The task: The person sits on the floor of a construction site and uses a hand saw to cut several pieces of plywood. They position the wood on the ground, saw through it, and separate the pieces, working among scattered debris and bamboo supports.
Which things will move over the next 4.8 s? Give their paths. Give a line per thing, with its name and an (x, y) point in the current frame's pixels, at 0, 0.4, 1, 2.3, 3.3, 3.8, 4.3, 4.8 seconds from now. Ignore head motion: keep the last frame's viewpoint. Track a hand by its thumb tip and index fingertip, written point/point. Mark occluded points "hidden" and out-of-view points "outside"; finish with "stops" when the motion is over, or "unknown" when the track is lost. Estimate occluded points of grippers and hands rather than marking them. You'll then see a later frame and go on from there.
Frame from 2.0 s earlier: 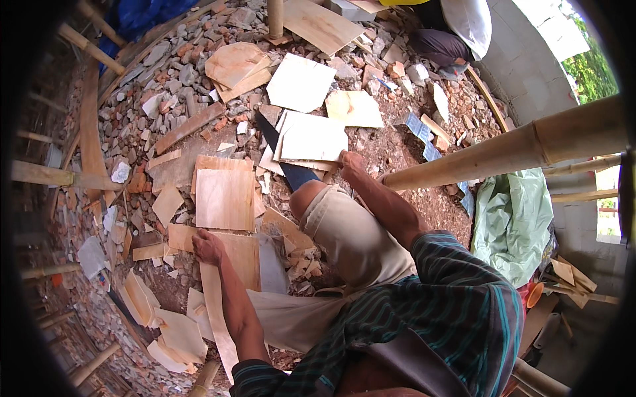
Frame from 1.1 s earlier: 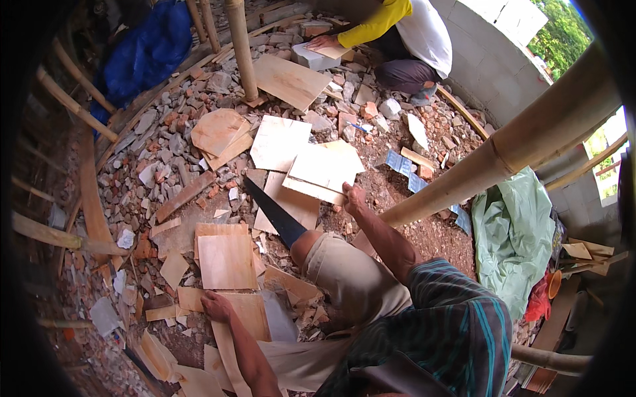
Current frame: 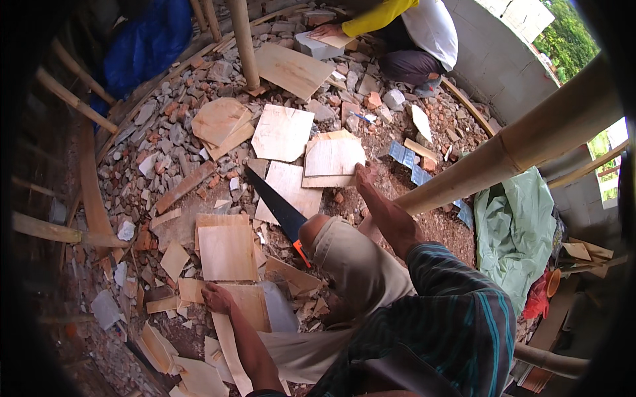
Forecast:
long plywood plank: (229, 337) (230, 339) (229, 332) (242, 355) (250, 361) (246, 359) (241, 349) (240, 348)
square plywood piece with knot: (334, 157) (333, 160) (333, 160) (344, 138) (312, 178) (312, 178) (312, 178) (320, 176)
square plywood piece: (228, 252) (228, 252) (228, 252) (228, 252) (229, 253) (226, 243) (330, 126) (342, 121)
narrow plywood strip: (328, 182) (330, 184) (328, 185) (331, 148) hidden hidden hidden hidden
right hand: (358, 164)/(361, 163) (357, 169)/(358, 171) (357, 175)/(357, 173) (359, 166)/(361, 162) (259, 233)/(249, 205) (243, 204)/(243, 202) (347, 147)/(346, 148) (352, 169)/(360, 168)

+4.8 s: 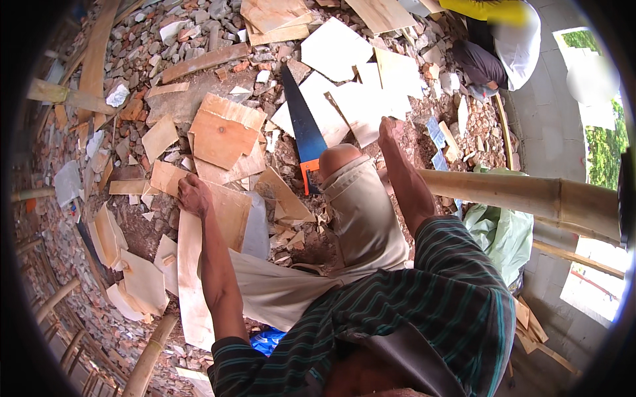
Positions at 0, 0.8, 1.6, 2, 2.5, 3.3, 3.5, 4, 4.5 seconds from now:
long plywood plank: (197, 258) (197, 260) (195, 252) (195, 260) (189, 247) (188, 248) (189, 245) (190, 246) (193, 260)
square plywood piece with knot: (362, 109) (384, 88) (388, 98) stops
square plywood piece: (318, 109) (318, 109) (343, 89) (388, 61) (395, 69) stops
narrow plywood strip: hidden hidden hidden hidden hidden (370, 83) (368, 92) (371, 60) (371, 60)
right hand: (384, 119)/(391, 122) (386, 114)/(387, 113) (367, 102)/(368, 103) (384, 95)/(379, 94) (370, 115)/(364, 115) (384, 103)/(383, 106) (386, 107)/(384, 111) (349, 115)/(344, 117) (305, 165)/(300, 157)

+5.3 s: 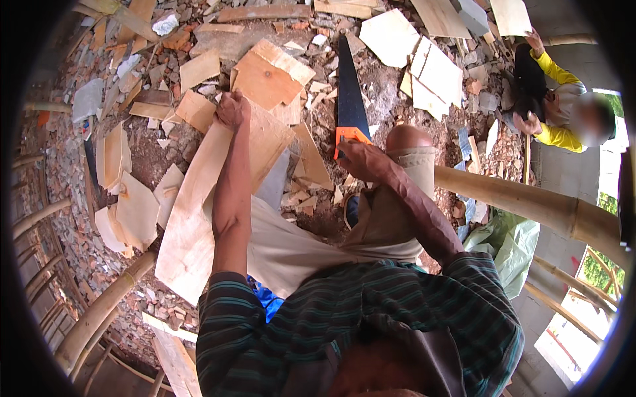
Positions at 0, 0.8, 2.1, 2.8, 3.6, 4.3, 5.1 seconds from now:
long plywood plank: (204, 194) (218, 174) (227, 154) (229, 165) (202, 202) (195, 213) (204, 198)
square plywood piece with knot: (429, 97) (429, 97) (313, 72) (267, 99) (278, 98) (255, 123) (236, 127)
left hand: (239, 90)/(232, 96) (213, 93)/(211, 100) (215, 89)/(216, 85) (229, 91)/(220, 83) (241, 95)/(225, 83) (234, 104)/(223, 89) (217, 97)/(210, 94)
right hand: (342, 159)/(343, 151) (420, 97)/(411, 95) (316, 132)/(318, 133) (266, 143)/(267, 145) (288, 129)/(291, 127) (278, 139)/(282, 140) (263, 140)/(271, 137)

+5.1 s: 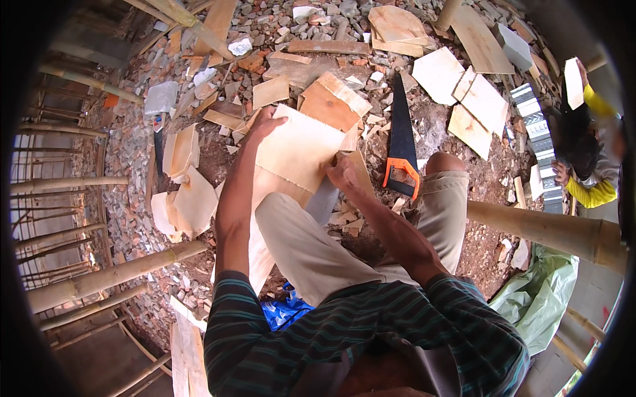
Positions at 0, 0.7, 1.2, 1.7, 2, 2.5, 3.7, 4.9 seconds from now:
long plywood plank: (260, 203) (298, 121) (337, 51) (358, 99) (356, 98) (350, 107) (353, 105) (344, 98)
square plywood piece with knot: (299, 147) (275, 135) (254, 124) (306, 159) (305, 159) (309, 158) (310, 157) (295, 159)

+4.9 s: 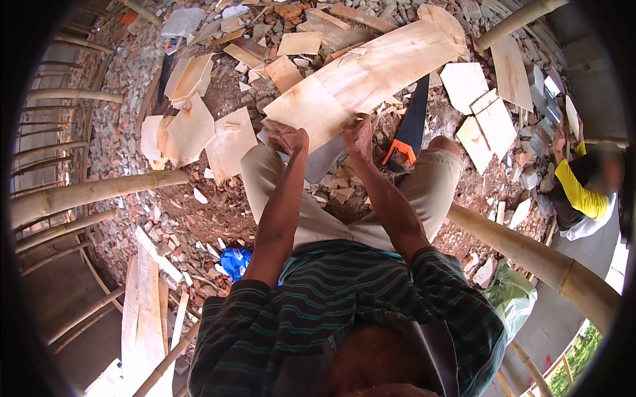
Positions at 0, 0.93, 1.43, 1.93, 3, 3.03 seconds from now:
hand saw with orange handle: (412, 124) (407, 123) (412, 111) (342, 85) (333, 64) (325, 57)
left hand: (293, 131)/(268, 119) (321, 119)/(304, 105) (326, 118)/(309, 102) unknown
right hand: (346, 122)/(356, 115) (394, 171)/(406, 161) (410, 157)/(412, 157) (367, 139)/(374, 127) (364, 125)/(365, 115) (356, 118)/(357, 109)

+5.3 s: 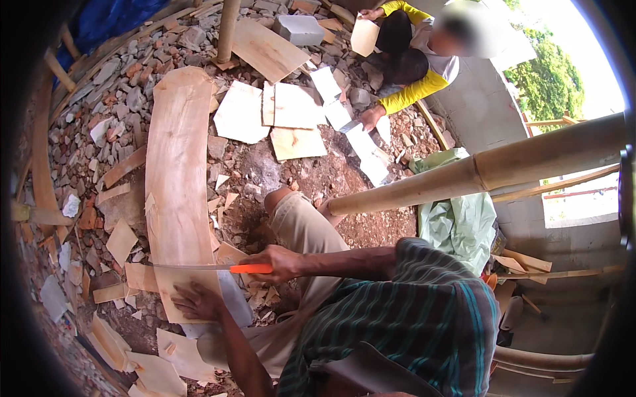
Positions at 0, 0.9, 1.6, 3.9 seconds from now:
hand saw with orange handle: (211, 267) (159, 266) (156, 265) (196, 263)
long plywood plank: (179, 194) (175, 189) (174, 181) (178, 205)
right hand: (255, 278)/(240, 266) (181, 276)/(174, 268) (185, 280)/(181, 270) (222, 265)/(213, 258)

